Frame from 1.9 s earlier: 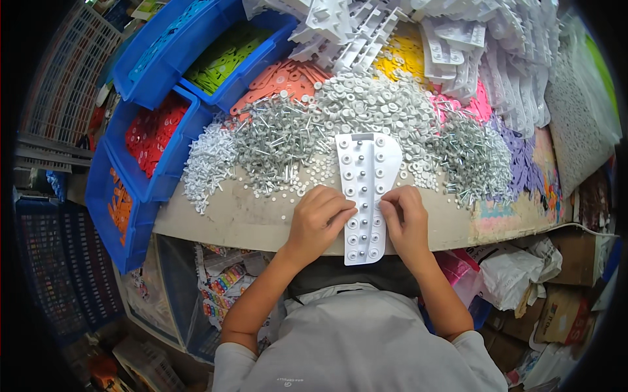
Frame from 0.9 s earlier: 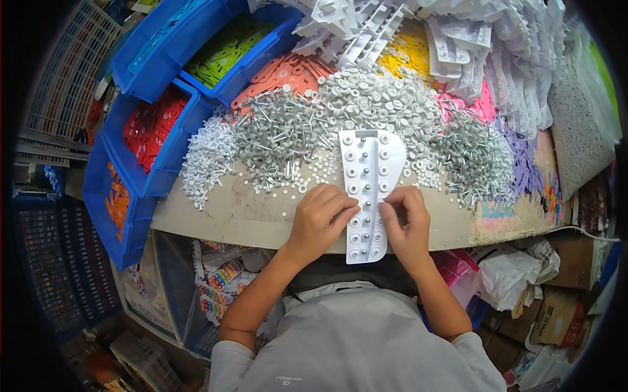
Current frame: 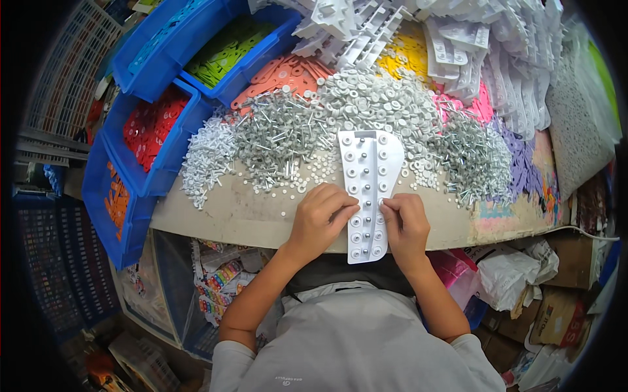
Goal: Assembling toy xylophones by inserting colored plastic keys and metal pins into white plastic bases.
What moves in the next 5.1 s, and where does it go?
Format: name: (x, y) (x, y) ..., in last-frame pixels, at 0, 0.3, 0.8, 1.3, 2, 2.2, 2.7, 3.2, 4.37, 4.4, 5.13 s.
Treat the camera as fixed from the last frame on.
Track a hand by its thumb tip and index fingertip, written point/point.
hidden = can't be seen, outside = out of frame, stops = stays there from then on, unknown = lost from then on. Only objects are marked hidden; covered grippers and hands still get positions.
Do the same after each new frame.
left hand: (352, 209)/(350, 204) (352, 208)/(350, 204) (348, 204)/(346, 201) (323, 136)/(324, 130) (328, 140)/(327, 137) (337, 182)/(336, 178) (359, 228)/(357, 223) (355, 225)/(353, 220) (339, 205)/(344, 196) (342, 214)/(346, 205) (353, 245)/(349, 239)
right hand: (384, 207)/(388, 203) (387, 205)/(389, 203) (419, 209)/(417, 202) (400, 214)/(396, 201) (408, 175)/(411, 171) (410, 188)/(413, 183) (385, 227)/(388, 222) (383, 222)/(387, 217) (413, 172)/(413, 162) (413, 176)/(414, 167) (379, 242)/(380, 237)

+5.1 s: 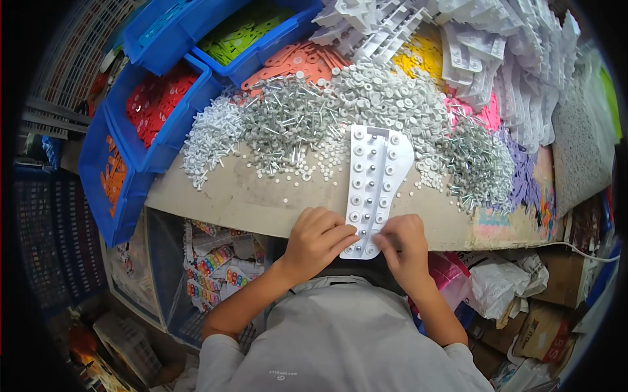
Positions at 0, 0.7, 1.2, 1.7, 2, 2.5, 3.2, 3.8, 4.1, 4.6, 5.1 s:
red xylophone key: hidden hidden hidden hidden hidden hidden hidden hidden hidden (211, 99) (408, 158)
left hand: (353, 239)/(350, 232) (344, 143)/(341, 136) (348, 138)/(344, 134) (330, 145)/(326, 133) (343, 232)/(342, 226) (352, 249)/(352, 242) (306, 195)/(305, 183) (232, 207)/(224, 199) (115, 168)/(115, 160) (139, 167)/(134, 160) (123, 127)/(120, 114)
right hand: (379, 238)/(381, 233) (383, 235)/(381, 227) (427, 168)/(431, 167) (421, 204)/(424, 201) (387, 248)/(389, 244) (377, 249)/(380, 243) (358, 206)/(355, 201) (170, 133)/(173, 115) (167, 120)/(170, 107) (231, 94)/(234, 92) (421, 157)/(426, 155)

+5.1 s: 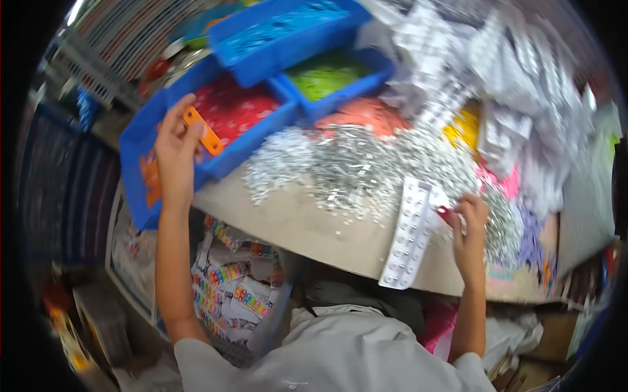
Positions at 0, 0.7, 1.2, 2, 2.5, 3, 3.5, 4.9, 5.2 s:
red xylophone key: (446, 215) (420, 202) stops
orange xylophone key: (203, 130) (426, 187) (428, 192) hidden hidden (425, 191) stops
blue xylophone key: hidden hidden hidden hidden hidden (261, 16) (349, 134) (419, 215) (419, 215)
green xylophone key: hidden hidden hidden hidden hidden (376, 73) (417, 231) stops
left hand: (202, 121)/(200, 107) (413, 180)/(408, 180) (415, 187)/(413, 178) (253, 57)/(251, 55) (267, 40)/(264, 46) (251, 19)/(252, 15) (357, 136)/(357, 129) (385, 147)/(387, 138) (371, 110)/(371, 107)
right hand: (455, 215)/(459, 214) (417, 202)/(436, 182) (416, 202)/(445, 177) (381, 147)/(386, 134) (320, 86)/(325, 82) (384, 82)/(387, 81) (423, 231)/(429, 230) (454, 189)/(459, 178) (461, 132)/(458, 130)

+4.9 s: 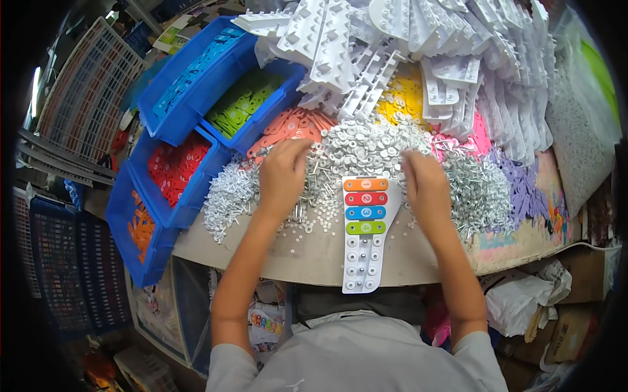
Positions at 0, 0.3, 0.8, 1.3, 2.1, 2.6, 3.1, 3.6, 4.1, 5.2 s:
salmon xylophone key: hidden hidden hidden hidden (354, 246) (360, 242) stops
yellow xylophone key: hidden hidden hidden hidden (412, 237) (414, 257) (416, 256) (403, 263) (364, 256) (364, 255)
left hand: (310, 155)/(309, 145) (294, 120)/(295, 117) (305, 123)/(299, 118) (291, 115)/(287, 121) (337, 240)/(335, 244) (348, 242)/(347, 240) (359, 239)/(350, 235) (355, 236)/(349, 221) (354, 253)/(341, 230) (359, 295)/(343, 252)
right hand: (401, 170)/(402, 156) (400, 103)/(399, 102) (396, 105)/(397, 102) (404, 102)/(408, 99) (424, 234)/(411, 234) (428, 259)/(425, 250) (423, 265)/(418, 247) (412, 252)/(419, 251) (377, 250)/(385, 253) (486, 136)/(490, 140)

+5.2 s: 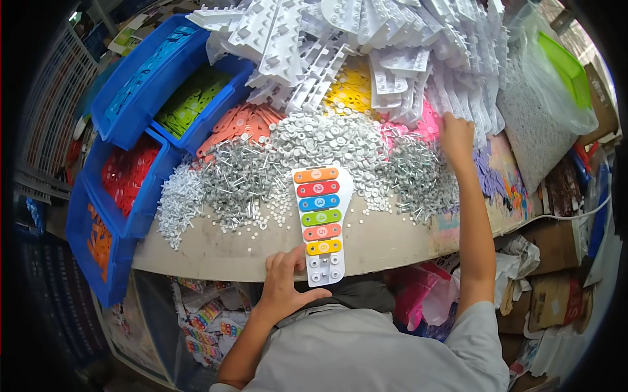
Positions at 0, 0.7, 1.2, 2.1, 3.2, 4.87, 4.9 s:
purple xylophone key: hidden hidden hidden (493, 204) (327, 279) stops
left hand: (324, 288)/(303, 245) (312, 259)/(296, 234) (315, 264)/(298, 236) (312, 280)/(292, 254) (315, 276)/(307, 268) (216, 233)/(212, 228) (219, 234)/(216, 228)
right hand: (438, 124)/(443, 127) (342, 262)/(339, 256) (354, 250)/(365, 247) (484, 202)/(486, 200) (343, 277)/(350, 275) (434, 221)/(433, 216) (434, 221)/(432, 216)

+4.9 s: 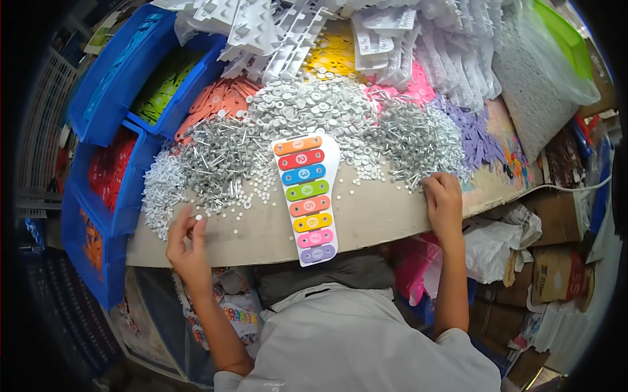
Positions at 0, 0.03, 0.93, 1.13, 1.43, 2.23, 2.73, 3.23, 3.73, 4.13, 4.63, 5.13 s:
small white plastic pin: (199, 218) (202, 217) (275, 146) (280, 146) hidden hidden (278, 148) stops
small white plastic pin: hidden hidden hidden hidden hidden hidden hidden hidden (201, 206) (252, 217) (266, 207) (286, 159)
small white plastic pin: hidden hidden hidden hidden hidden hidden hidden hidden hidden hidden (434, 174) (329, 153)
left hand: (199, 220)/(194, 215) (202, 220)/(198, 214) (277, 145)/(282, 145) (283, 141)/(286, 145) (290, 142)/(282, 147) (295, 141)/(286, 145) (181, 178)/(180, 174) (175, 180)/(172, 177) (193, 209)/(195, 201) (255, 221)/(254, 211) (260, 208)/(264, 204) (279, 160)/(284, 160)
right hand: (429, 188)/(428, 183) (429, 188)/(428, 183) (325, 132)/(323, 137) (323, 133)/(323, 137) (319, 134)/(329, 135) (319, 137)/(336, 135) (331, 126)/(338, 132) (431, 175)/(433, 173) (441, 181)/(442, 179) (431, 179)/(434, 177) (437, 178)/(436, 174) (335, 153)/(332, 156)

